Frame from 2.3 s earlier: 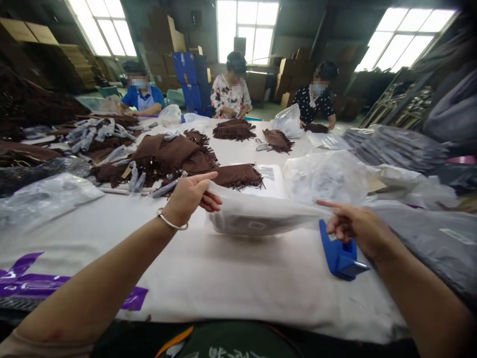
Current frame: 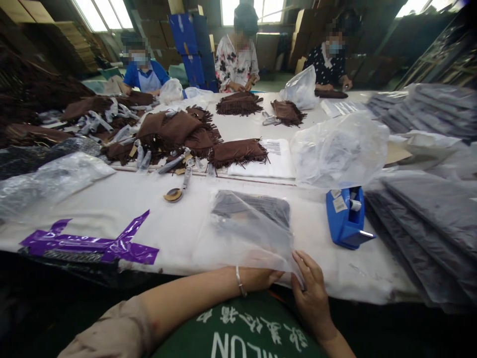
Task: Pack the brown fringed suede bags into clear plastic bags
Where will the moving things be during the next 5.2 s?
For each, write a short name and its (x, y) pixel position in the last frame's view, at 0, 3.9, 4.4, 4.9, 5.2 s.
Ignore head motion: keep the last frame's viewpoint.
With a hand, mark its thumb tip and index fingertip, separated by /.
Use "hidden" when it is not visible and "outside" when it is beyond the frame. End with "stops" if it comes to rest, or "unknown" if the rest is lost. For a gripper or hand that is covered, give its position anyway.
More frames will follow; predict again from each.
left hand: (283, 271)/(283, 267) (216, 252)/(226, 239) (225, 265)/(234, 244) (200, 259)/(227, 244) (188, 272)/(217, 253)
right hand: (297, 277)/(294, 257) (284, 269)/(280, 253) (274, 273)/(264, 244) (319, 285)/(287, 262) (314, 291)/(297, 263)

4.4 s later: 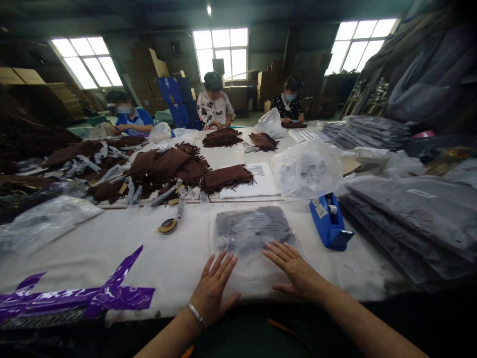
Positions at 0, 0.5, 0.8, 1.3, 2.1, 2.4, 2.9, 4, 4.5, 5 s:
clear plastic bag with a folded suede bag inside: (252, 241) (257, 245) (256, 250) (254, 258) (255, 256) (256, 255) (256, 255) (251, 256) stops
left hand: (231, 288)/(237, 262) (204, 289)/(230, 266) (193, 305)/(222, 277) (203, 261)/(205, 266) (243, 250)/(239, 251) (244, 250)/(239, 250) (243, 250)/(239, 251) (241, 252)/(238, 253) (228, 254)/(223, 250) (221, 252)/(218, 255)
right hand: (280, 286)/(265, 257) (323, 290)/(290, 273) (321, 297)/(299, 273) (300, 264)/(299, 268) (343, 237)/(339, 238) (355, 223)/(346, 225) (357, 220)/(351, 217) (270, 243)/(262, 222) (259, 231)/(260, 232) (223, 256)/(228, 254)

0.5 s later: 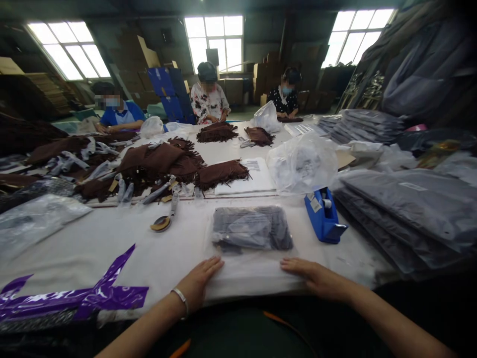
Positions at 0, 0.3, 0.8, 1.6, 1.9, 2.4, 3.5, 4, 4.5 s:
clear plastic bag with a folded suede bag inside: (251, 241) (250, 245) (248, 254) (249, 251) (250, 250) (249, 250) (245, 251) stops
left hand: (197, 286)/(224, 262) (186, 303)/(215, 274) (196, 258)/(198, 263) (237, 246)/(233, 247) (238, 245)/(233, 246) (237, 246)/(233, 247) (235, 248)/(232, 249) (222, 251)/(217, 246) (215, 248)/(212, 252)
right hand: (315, 282)/(283, 267) (312, 289)/(292, 266) (293, 258)/(292, 261) (335, 230)/(331, 231) (347, 217)/(338, 218) (349, 214)/(343, 210) (264, 238)/(256, 217) (253, 226)/(253, 227) (216, 253)/(221, 250)

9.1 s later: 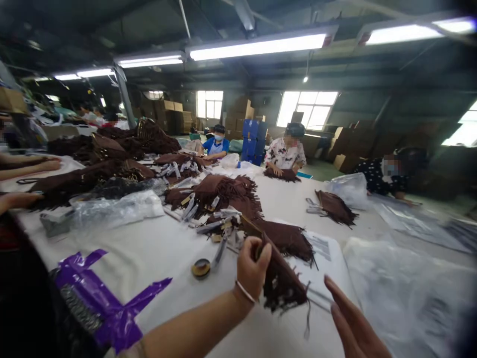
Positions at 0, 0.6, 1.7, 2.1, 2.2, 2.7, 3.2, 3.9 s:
brown fringed suede bag: (277, 271) outside outside outside outside outside outside outside
left hand: (268, 247)/(265, 248) outside outside outside outside (236, 334)/(228, 345) (224, 306)/(217, 314) outside
right hand: (332, 315)/(327, 286) outside outside outside outside outside (259, 344)/(253, 333) outside

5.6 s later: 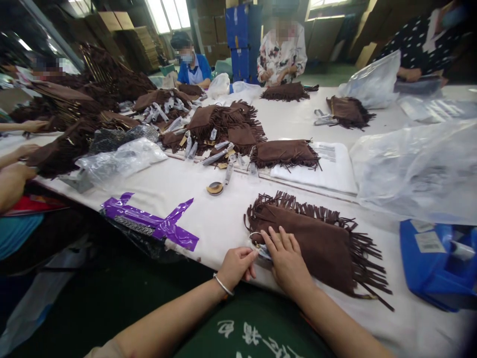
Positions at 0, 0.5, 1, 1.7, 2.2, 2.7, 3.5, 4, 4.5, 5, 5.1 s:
brown fringed suede bag: (313, 245) (302, 237) (306, 241) (315, 242) (323, 242) (321, 245) (302, 241) (308, 229) (312, 234) (311, 249) (310, 247)
right hand: (275, 261)/(264, 234) (287, 251)/(266, 229) (266, 270)/(261, 245) (391, 313)/(370, 293) (399, 286)/(361, 268) (399, 259)/(371, 234) (382, 244)/(360, 245) (321, 206)/(310, 209) (317, 259)/(306, 237) (318, 204)/(312, 217) (307, 200)/(299, 212)

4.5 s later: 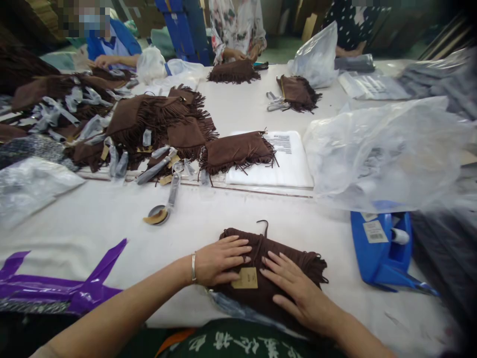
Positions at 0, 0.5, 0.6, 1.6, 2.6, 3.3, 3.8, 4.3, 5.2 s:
brown fringed suede bag: (268, 278) (270, 295) (269, 293) (267, 296) (263, 317) (266, 274) stops
left hand: (238, 277)/(252, 262) (243, 275)/(253, 259) (243, 274)/(255, 261) (244, 246)/(251, 243) (258, 304)/(267, 291) (182, 211)/(181, 203) (254, 182)/(255, 184) (255, 185)/(257, 185) (255, 151)/(252, 159)
right hand: (279, 303)/(264, 276) (275, 223)/(271, 236) (262, 221)/(257, 232) (316, 255)/(299, 248) (273, 278)/(266, 256) (261, 284)/(256, 261) (257, 278)/(256, 257) unknown

